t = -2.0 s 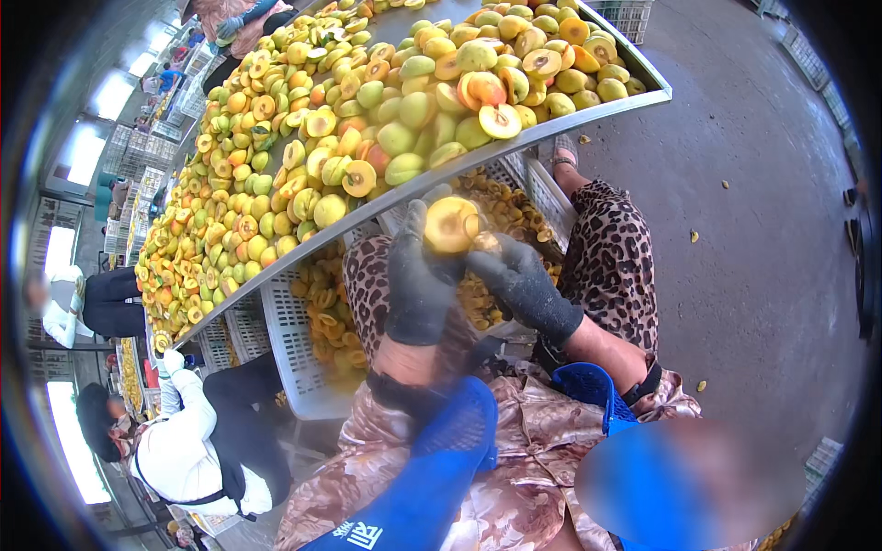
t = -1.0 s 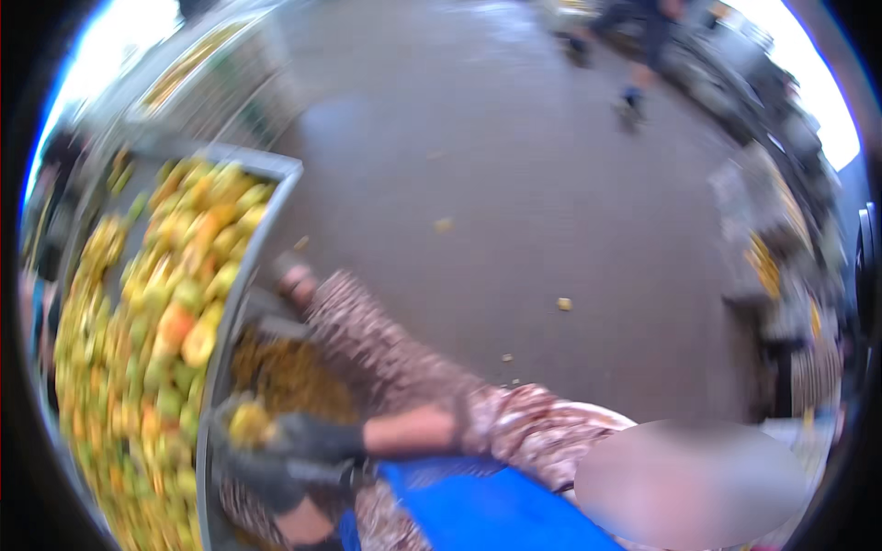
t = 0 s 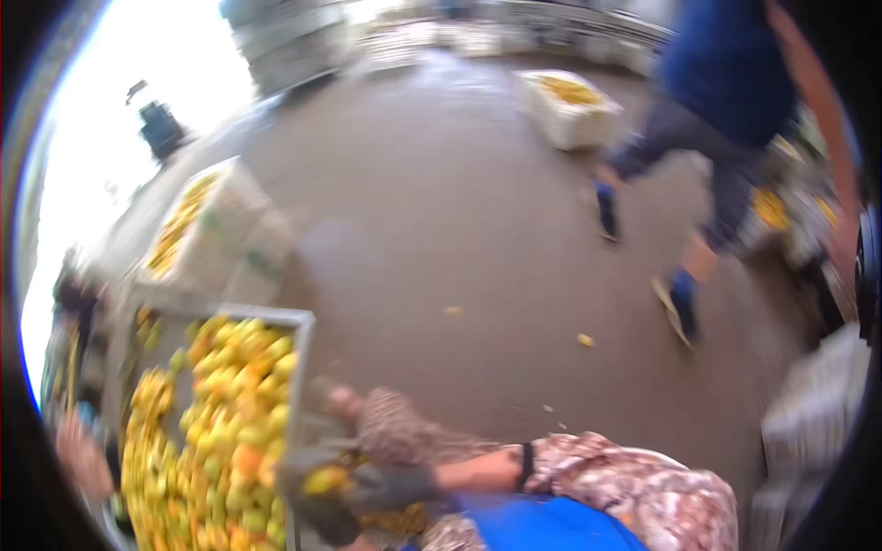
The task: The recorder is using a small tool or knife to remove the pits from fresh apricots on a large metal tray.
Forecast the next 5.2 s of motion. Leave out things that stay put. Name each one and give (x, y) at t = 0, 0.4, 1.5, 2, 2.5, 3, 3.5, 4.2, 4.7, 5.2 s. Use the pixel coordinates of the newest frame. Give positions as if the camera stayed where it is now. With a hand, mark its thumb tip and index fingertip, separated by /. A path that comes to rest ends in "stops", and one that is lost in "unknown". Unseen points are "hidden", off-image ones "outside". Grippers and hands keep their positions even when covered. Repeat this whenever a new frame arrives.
small metal pitting knife: hidden hidden (377, 522) (309, 537) (329, 507) (336, 521) (332, 526) (335, 523) (335, 541) outside
yellow apricot half: (325, 481) (324, 526) hidden hidden hidden hidden hidden hidden hidden hidden
yellow-green apricot half: hidden hidden (236, 549) outside (311, 523) (307, 525) (305, 538) (311, 535) outside outside
left hand: (327, 452)/(354, 456) (284, 517)/(315, 514) (235, 548)/(235, 549) outside/(262, 545) (299, 535)/(299, 513) (288, 539)/(289, 513) (283, 550)/(284, 525) (303, 544)/(301, 522) outside/(294, 548) outside
right hand: (347, 501)/(341, 489) (352, 535)/(335, 526) (385, 538)/(389, 524) outside/(304, 538) (335, 528)/(328, 513) (342, 539)/(337, 523) (339, 540)/(314, 516) (340, 536)/(323, 523) outside outside

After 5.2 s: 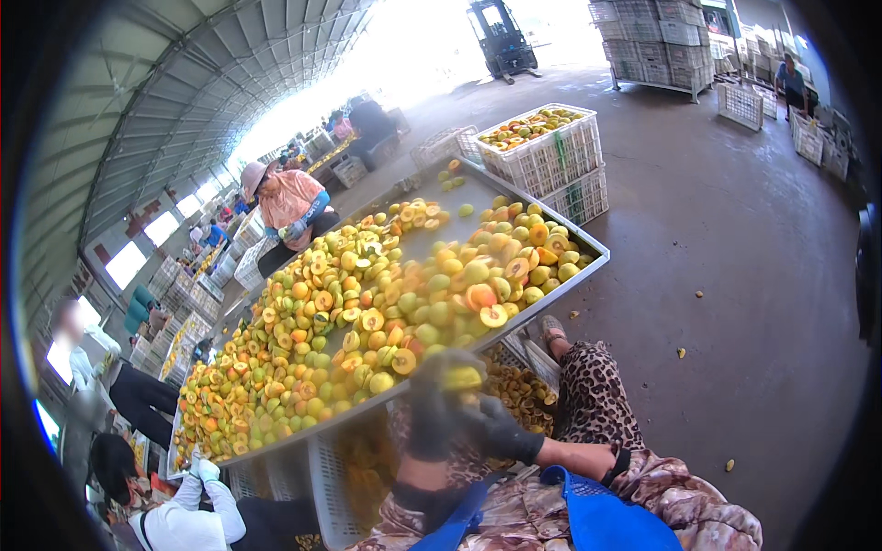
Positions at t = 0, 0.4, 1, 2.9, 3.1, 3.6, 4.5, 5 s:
small metal pitting knife: (470, 401) hidden hidden (497, 388) (504, 382) (513, 356) (504, 390) (486, 370)
yellow-green apricot half: (462, 377) (497, 352) (522, 343) hidden hidden hidden hidden hidden
orange-fleshed apricot half: hidden hidden hidden hidden (390, 302) (464, 273) (420, 333) (460, 344)
left hand: (441, 359)/(467, 365) (494, 329)/(494, 345) (518, 323)/(529, 336) (379, 329)/(370, 321) (396, 305)/(390, 296) (466, 269)/(468, 267) (402, 330)/(417, 321) (440, 344)/(455, 331)
right hand: (461, 411)/(448, 409) (474, 389)/(459, 386) (497, 390)/(490, 388) (490, 405)/(490, 404) (492, 391)/(495, 398) (502, 365)/(504, 368) (494, 402)/(497, 399) (475, 381)/(479, 382)

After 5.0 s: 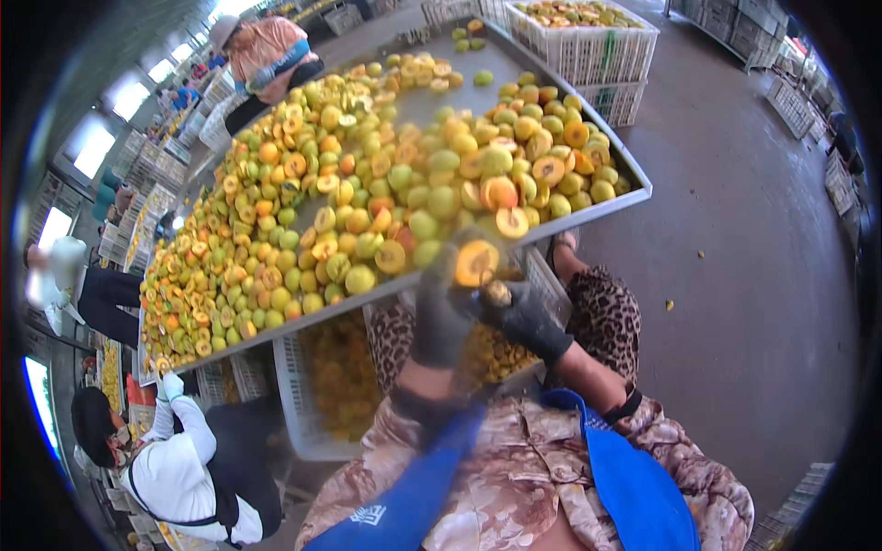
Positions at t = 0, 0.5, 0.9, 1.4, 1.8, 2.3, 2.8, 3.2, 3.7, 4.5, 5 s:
small metal pitting knife: (495, 292) (514, 293) (511, 302) (513, 308) (495, 341) (494, 327) (489, 283) (500, 306) (487, 315) (495, 315) (494, 319)
orange-fleshed apricot half: (475, 263) (493, 276) (499, 283) (520, 289) (505, 323) hidden hidden hidden hidden hidden hidden
yellow apricot half: (390, 256) (390, 256) (390, 256) (390, 256) (390, 256) (421, 277) (461, 303) (470, 288) (470, 306) (491, 300) (489, 299)
left hand: (450, 261)/(469, 242) (466, 259)/(496, 246) (470, 256)/(498, 254) (506, 251)/(521, 270) (480, 284)/(504, 312) (392, 264)/(385, 235) (458, 293)/(457, 276) (453, 290)/(470, 268) (440, 280)/(476, 277) (472, 269)/(495, 277) (475, 261)/(498, 277)
right hand: (481, 304)/(484, 304) (489, 306)/(490, 299) (487, 309)/(490, 304) (491, 321)/(490, 305) (489, 363)/(482, 351) (488, 355)/(493, 355) (470, 309)/(469, 304) (482, 327)/(485, 320) (482, 327)/(485, 326) (483, 325)/(481, 320) (478, 343)/(476, 331)

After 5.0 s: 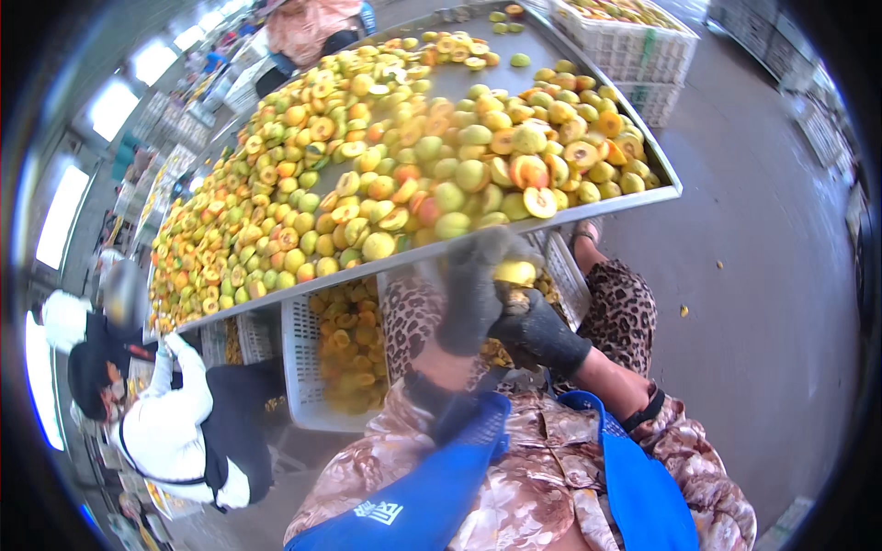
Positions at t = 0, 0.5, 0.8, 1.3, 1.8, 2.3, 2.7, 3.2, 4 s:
small metal pitting knife: (514, 298) (509, 309) (507, 314) (503, 323) (533, 318) (495, 293) (500, 293) (518, 290) (513, 304)
yellow apricot half: (514, 273) (519, 273) (503, 293) (366, 296) hidden hidden hidden hidden hidden
yellow apricot half: hidden hidden hidden hidden (376, 201) (447, 249) (504, 260) (499, 269) (510, 283)
left hand: (504, 231)/(524, 252) (516, 231)/(524, 252) (505, 257)/(508, 261) (359, 266)/(365, 266) (380, 199)/(378, 192) (427, 242)/(449, 223) (482, 254)/(508, 246) (481, 254)/(505, 245) (486, 250)/(511, 264)
right hand: (495, 320)/(494, 308) (511, 298)/(501, 289) (498, 295)/(482, 284) (492, 347)/(497, 346) (517, 338)/(525, 341) (477, 310)/(482, 298) (508, 289)/(506, 265) (491, 305)/(496, 301) (493, 310)/(491, 301)

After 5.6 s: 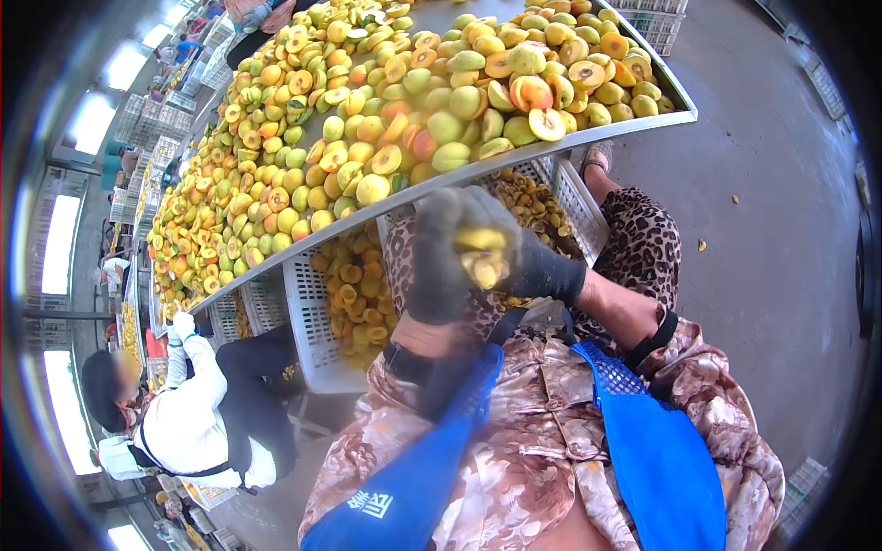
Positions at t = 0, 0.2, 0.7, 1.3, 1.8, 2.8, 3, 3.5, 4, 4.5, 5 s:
small metal pitting knife: (481, 271) (484, 278) (512, 217) (509, 213) (521, 248) (520, 233) (522, 218) (521, 229) (520, 233) (528, 271) (534, 223)
yellow apricot half: (480, 240) (388, 239) hidden hidden hidden hidden hidden hidden hidden hidden hidden
golden apricot half: (386, 160) (386, 160) (386, 160) (442, 153) (537, 204) (471, 199) (501, 198) (502, 214) (510, 212) (536, 256) hidden
left hand: (455, 205)/(488, 238) (339, 215)/(376, 225) (366, 180)/(351, 166) (429, 157)/(435, 142) (525, 204)/(535, 186) (474, 201)/(476, 181) (487, 204)/(489, 178) (508, 222)/(503, 187) (476, 187)/(506, 193) (503, 193)/(534, 229) (387, 170)/(383, 161)
right hand: (477, 283)/(456, 245) (484, 290)/(474, 267) (503, 255)/(503, 254) (495, 257)/(488, 254) (516, 294)/(502, 294) (509, 259)/(516, 254) (507, 241)/(511, 237) (509, 244)/(517, 243) (500, 244)/(506, 239) (512, 303)/(501, 286) (553, 240)/(562, 227)

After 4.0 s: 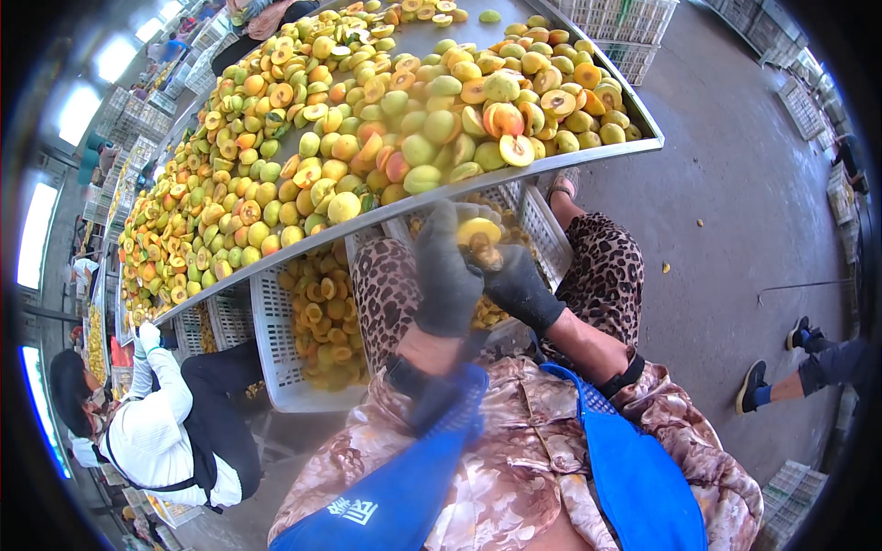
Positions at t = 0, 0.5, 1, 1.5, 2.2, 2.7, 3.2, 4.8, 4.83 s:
small metal pitting knife: (487, 255) (494, 292) (501, 245) (604, 405) (590, 441) (592, 436) (584, 438) (718, 254) (710, 243)
golden apricot half: (478, 233) (503, 275) hidden hidden hidden hidden hidden hidden hidden
left hand: (446, 208)/(475, 215) (472, 214)/(501, 250) (360, 189)/(356, 180) (643, 220)/(644, 213) (699, 429)/(704, 418) (697, 447)/(704, 434) (690, 285)/(691, 276) (414, 164)/(401, 150) (417, 169)/(406, 154)
right hand: (467, 265)/(472, 261) (478, 323)/(467, 306) (519, 262)/(528, 250) (590, 407)/(600, 407) (586, 438)/(587, 446) (590, 433)/(589, 439) (576, 439)/(576, 445) (706, 257)/(703, 262) (695, 244)/(691, 250)

